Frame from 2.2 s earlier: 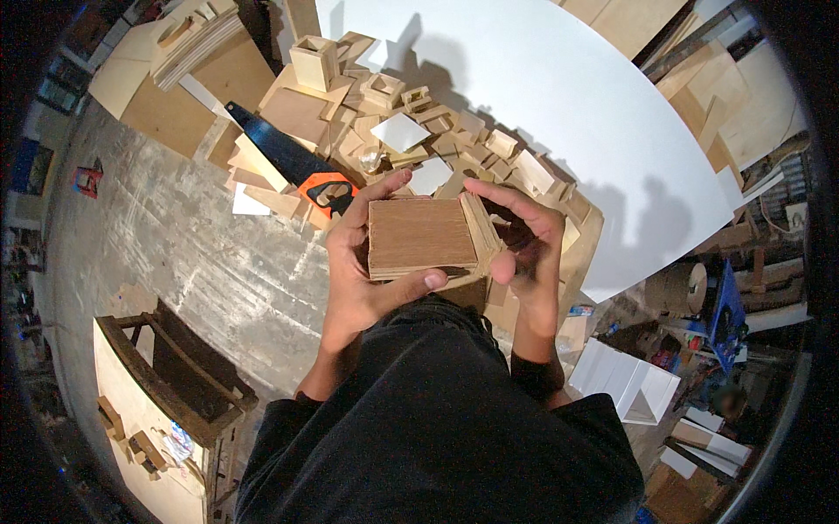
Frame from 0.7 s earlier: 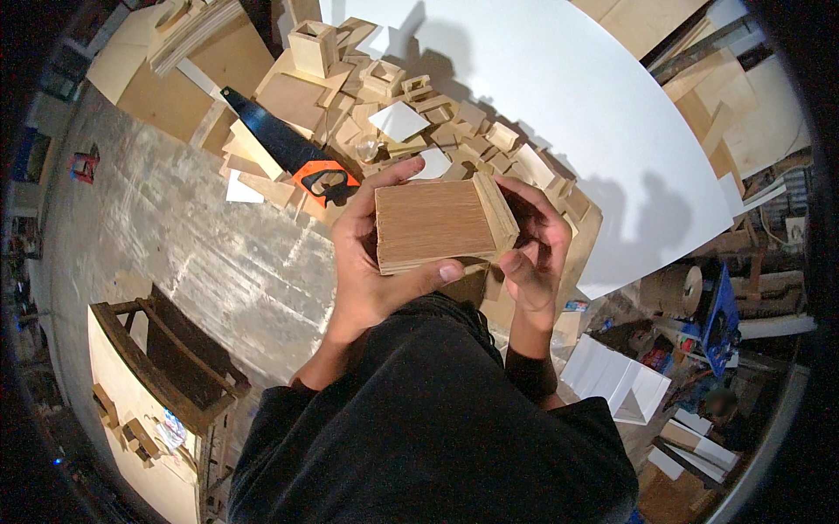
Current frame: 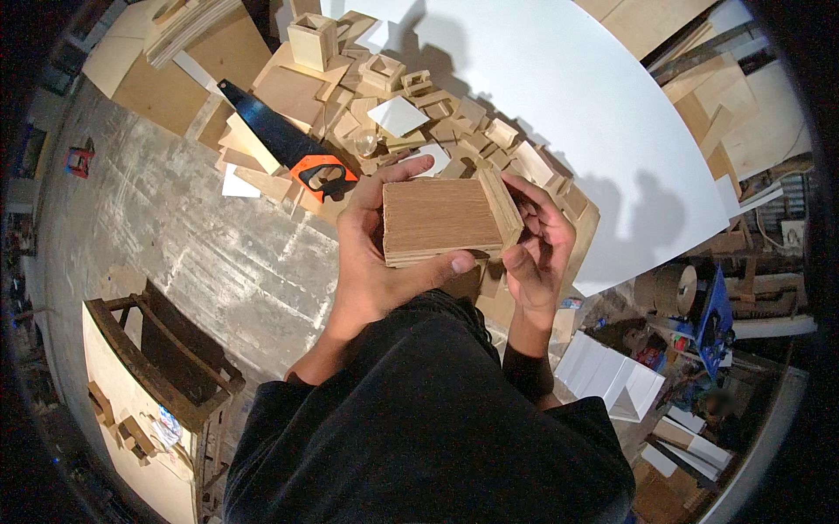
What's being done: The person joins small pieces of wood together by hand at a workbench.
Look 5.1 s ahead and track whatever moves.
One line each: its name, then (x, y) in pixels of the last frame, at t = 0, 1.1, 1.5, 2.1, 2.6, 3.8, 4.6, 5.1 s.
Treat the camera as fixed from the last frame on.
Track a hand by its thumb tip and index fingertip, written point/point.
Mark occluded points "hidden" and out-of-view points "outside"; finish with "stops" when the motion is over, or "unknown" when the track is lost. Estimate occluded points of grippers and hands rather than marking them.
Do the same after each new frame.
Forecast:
plywood panel with joined edge strip: (448, 219) (449, 212) (448, 211) (453, 213) (491, 234) (475, 265) (448, 227) (449, 231)
left hand: (473, 263)/(426, 165) (471, 253)/(425, 167) (473, 250)/(424, 166) (484, 252)/(423, 159) (485, 343)/(451, 192) (484, 272)/(494, 203) (452, 234)/(450, 201) (425, 206)/(454, 202)

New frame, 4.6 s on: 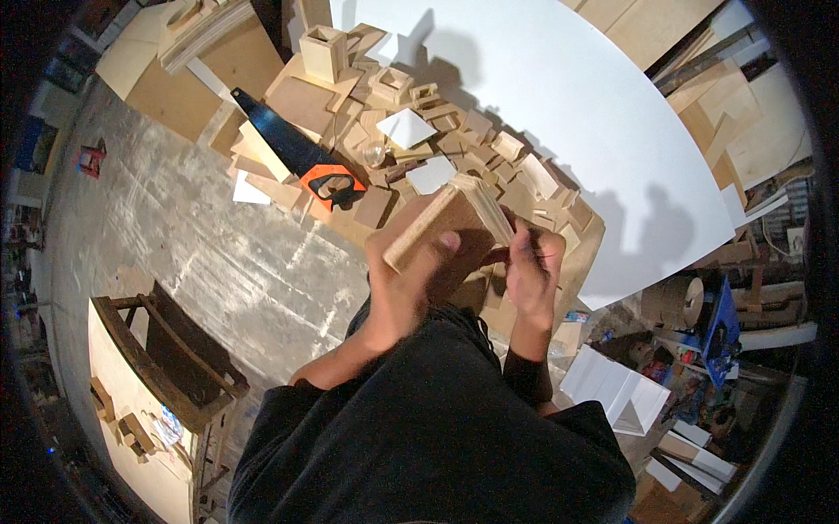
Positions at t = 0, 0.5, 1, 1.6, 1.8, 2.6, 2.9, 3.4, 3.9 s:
plywood panel with joined edge strip: (448, 233) (450, 237) (452, 236) (447, 211) (456, 208) (462, 210) (467, 207) (461, 218) (433, 217)
left hand: (451, 239)/(450, 208) (427, 212)/(455, 210) (431, 212)/(460, 211) (423, 198)/(439, 183) (429, 206)/(446, 185) (496, 259)/(450, 182) (512, 261)/(450, 168) (504, 270)/(430, 168) (485, 264)/(393, 181)
right hand: (510, 231)/(498, 215) (505, 256)/(485, 186) (497, 257)/(484, 185) (456, 285)/(489, 177) (454, 283)/(492, 176) (496, 270)/(488, 179) (513, 266)/(479, 176) (504, 271)/(492, 169) (491, 289)/(485, 174)

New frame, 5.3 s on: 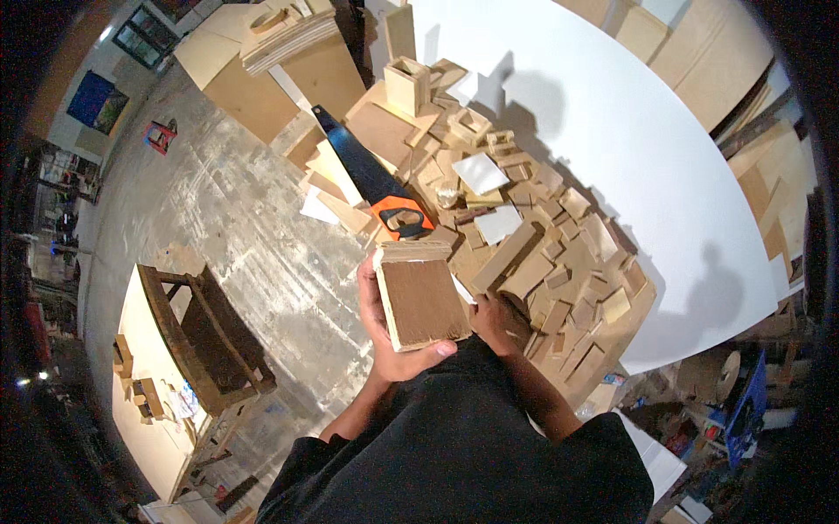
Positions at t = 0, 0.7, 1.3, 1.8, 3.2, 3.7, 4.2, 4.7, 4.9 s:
plywood panel with joined edge strip: (422, 296) (381, 275) (383, 294) (392, 304) (414, 323) (414, 323) (413, 324) (406, 315) (404, 310)
thin white-faced wood strip: (464, 291) (525, 261) (517, 291) (513, 296) (474, 316) (481, 318) (452, 310) (448, 303) (469, 305)
left hand: (451, 342)/(384, 257) (407, 335)/(357, 226) (414, 352)/(360, 244) (421, 358)/(371, 253) (444, 379)/(396, 271) (444, 380)/(395, 272) (443, 381)/(390, 271) (436, 372)/(385, 265) (436, 367)/(380, 260)
right hand: (470, 306)/(475, 299) (535, 272)/(539, 280) (505, 286)/(514, 256) (496, 285)/(514, 270) (474, 312)/(466, 302) (476, 312)/(470, 302) (464, 312)/(454, 302) (460, 304)/(448, 295) (468, 300)/(461, 291)

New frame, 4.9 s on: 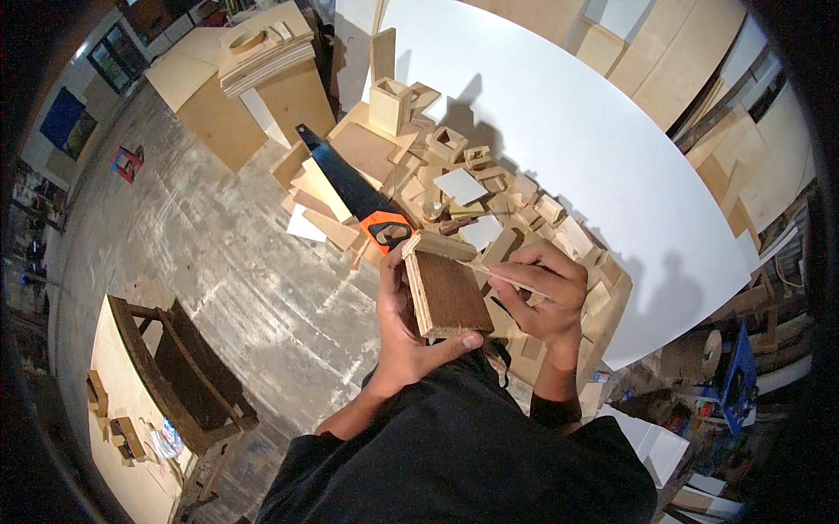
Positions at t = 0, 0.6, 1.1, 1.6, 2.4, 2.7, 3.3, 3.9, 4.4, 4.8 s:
plywood panel with joined edge strip: (446, 286) (441, 279) (440, 280) (438, 288) (482, 299) (509, 304) (533, 308) (516, 308) (512, 299) (528, 305)
thin white-faced wood strip: (501, 278) (485, 269) (484, 267) (494, 271) (520, 279) (550, 287) (555, 292) (539, 295) (547, 291) (542, 287)
left hand: (483, 337)/(416, 242) (479, 329)/(413, 236) (479, 329)/(413, 237) (479, 333)/(411, 243) (520, 343)/(452, 250) (543, 345)/(483, 254) (556, 346)/(509, 267) (538, 348)/(502, 270) (541, 336)/(494, 261) (556, 344)/(509, 264)
right hand: (497, 276)/(495, 264) (484, 270)/(484, 255) (484, 268)/(483, 254) (491, 271)/(494, 261) (517, 281)/(520, 269) (544, 284)/(549, 274) (553, 291)/(558, 281) (540, 292)/(540, 282) (540, 289)/(541, 278) (544, 286)/(543, 275)

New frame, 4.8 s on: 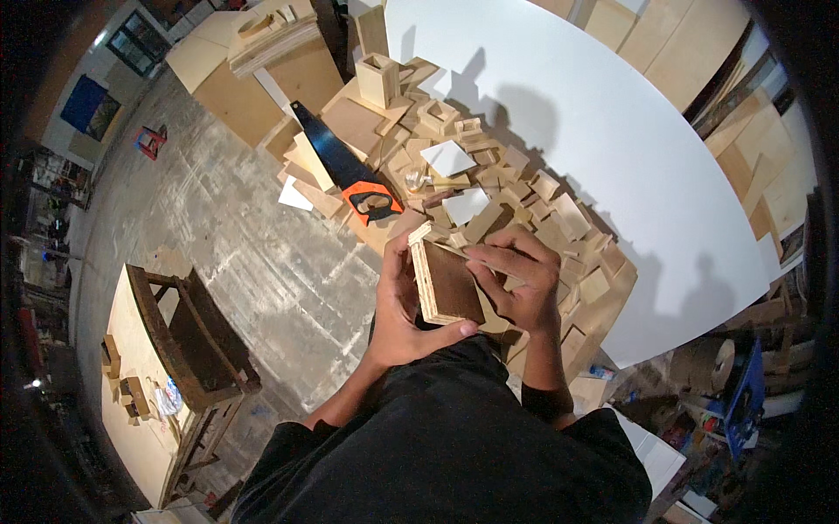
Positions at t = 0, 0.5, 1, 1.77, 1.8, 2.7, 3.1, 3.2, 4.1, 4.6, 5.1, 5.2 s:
plywood panel with joined edge strip: (446, 276) (444, 260) (449, 249) (456, 244) (457, 243) (456, 239) (464, 243) (469, 245) (550, 262) (565, 240) (549, 190) (543, 182)
thin white-faced wood strip: (473, 259) (481, 252) (489, 242) (517, 257) (515, 260) (534, 252) (549, 244) (549, 246) (575, 269) (603, 260) (590, 233) (584, 219)
left hand: (476, 325)/(429, 229) (472, 308)/(424, 215) (477, 296)/(428, 206) (480, 286)/(438, 207) (480, 286)/(439, 207) (477, 275)/(439, 207) (484, 283)/(448, 209) (489, 285)/(453, 209) (558, 319)/(538, 215) (562, 298)/(563, 195) (539, 246)/(556, 150) (528, 236)/(552, 143)
right hand: (477, 258)/(474, 246) (487, 249)/(487, 237) (494, 241)/(491, 230) (520, 259)/(532, 260) (518, 261)/(530, 262) (532, 253)/(541, 256) (548, 242)/(553, 234) (549, 247)/(552, 240) (577, 275)/(586, 262) (600, 265)/(611, 250) (584, 244)/(600, 230) (581, 233)/(597, 218)

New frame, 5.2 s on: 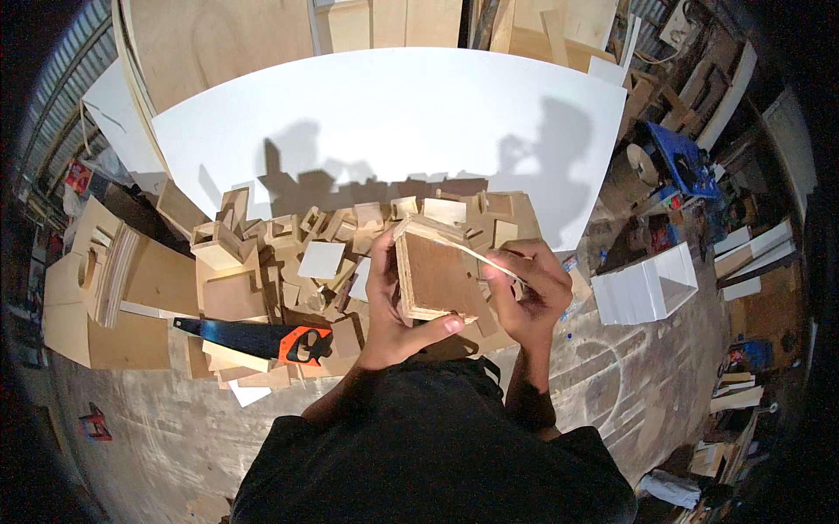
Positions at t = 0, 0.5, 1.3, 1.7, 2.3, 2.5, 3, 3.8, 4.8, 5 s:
plywood panel with joined edge strip: (435, 269) (384, 273) (381, 307) (385, 333) (404, 361) (423, 365) (468, 365) (500, 336) (526, 333) (529, 335)
thin white-faced wood strip: (481, 258) (427, 258) (422, 284) (424, 302) (450, 323) (451, 332) (474, 334) (515, 317) (510, 288) hidden
left hand: (462, 318)/(412, 227) (413, 324)/(363, 231) (419, 352)/(345, 267) (430, 374)/(343, 296) (452, 391)/(361, 335) (470, 394)/(372, 347) (525, 377)/(405, 346) (535, 341)/(462, 311) (535, 338)/(500, 316) (537, 338)/(504, 319)
right hand: (486, 267)/(490, 252) (439, 269)/(437, 252) (430, 286)/(426, 275) (431, 301)/(427, 293) (455, 321)/(448, 314) (462, 329)/(457, 323) (483, 329)/(480, 325) (527, 307)/(523, 306) (506, 295)/(499, 282) (487, 291)/(483, 277)

